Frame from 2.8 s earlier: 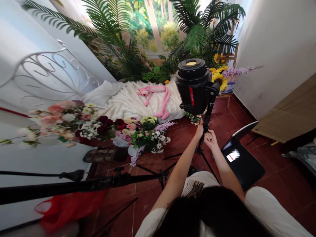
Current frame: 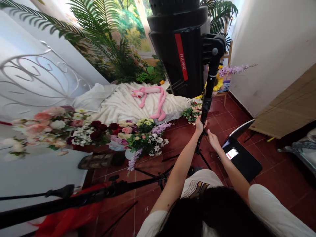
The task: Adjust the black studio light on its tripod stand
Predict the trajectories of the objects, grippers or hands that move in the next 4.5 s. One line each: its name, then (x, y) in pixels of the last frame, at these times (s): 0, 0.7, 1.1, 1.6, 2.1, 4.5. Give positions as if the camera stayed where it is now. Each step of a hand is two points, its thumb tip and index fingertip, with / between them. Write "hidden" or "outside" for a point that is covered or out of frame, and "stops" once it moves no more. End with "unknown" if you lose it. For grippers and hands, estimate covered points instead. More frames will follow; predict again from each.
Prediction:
black studio light with red stripe on tripod stand: (180, 53) (181, 50) (181, 52) (182, 51) (180, 51) (196, 131)
left hand: (199, 113)/(205, 121) (198, 113)/(205, 122) (199, 113)/(205, 121) (199, 112)/(205, 122) (200, 114)/(206, 122) (100, 198)/(109, 189)
right hand: (208, 131)/(211, 138) (206, 132)/(208, 140) (204, 134)/(208, 137) (201, 132)/(210, 137) (204, 130)/(208, 137) unknown

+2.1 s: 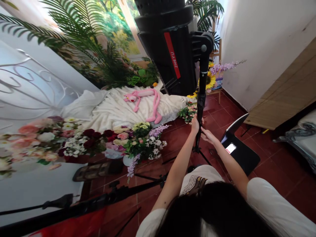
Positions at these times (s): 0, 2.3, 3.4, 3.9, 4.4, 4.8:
black studio light with red stripe on tripod stand: (170, 50) (197, 125) stops
left hand: (196, 112)/(202, 119) (101, 206)/(110, 196) (104, 201)/(111, 189) unknown

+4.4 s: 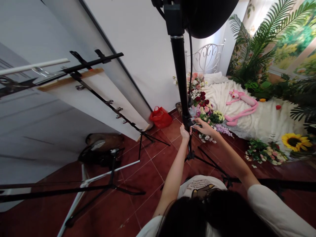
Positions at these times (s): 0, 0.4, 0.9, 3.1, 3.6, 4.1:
black studio light with round reflector on tripod stand: (197, 17) (197, 19) (200, 17) (204, 19) (185, 26) (185, 26)
right hand: (192, 128)/(192, 123) (193, 128)/(193, 128) (191, 126)/(192, 128) (194, 127)/(196, 132) (221, 151)/(220, 152) (264, 194)/(264, 192)

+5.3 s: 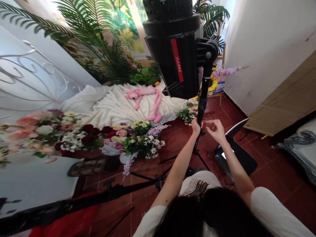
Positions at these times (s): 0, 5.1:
black studio light with red stripe on tripod stand: (175, 53) (195, 86)
right hand: (206, 127)/(207, 123) (154, 150)/(154, 153)

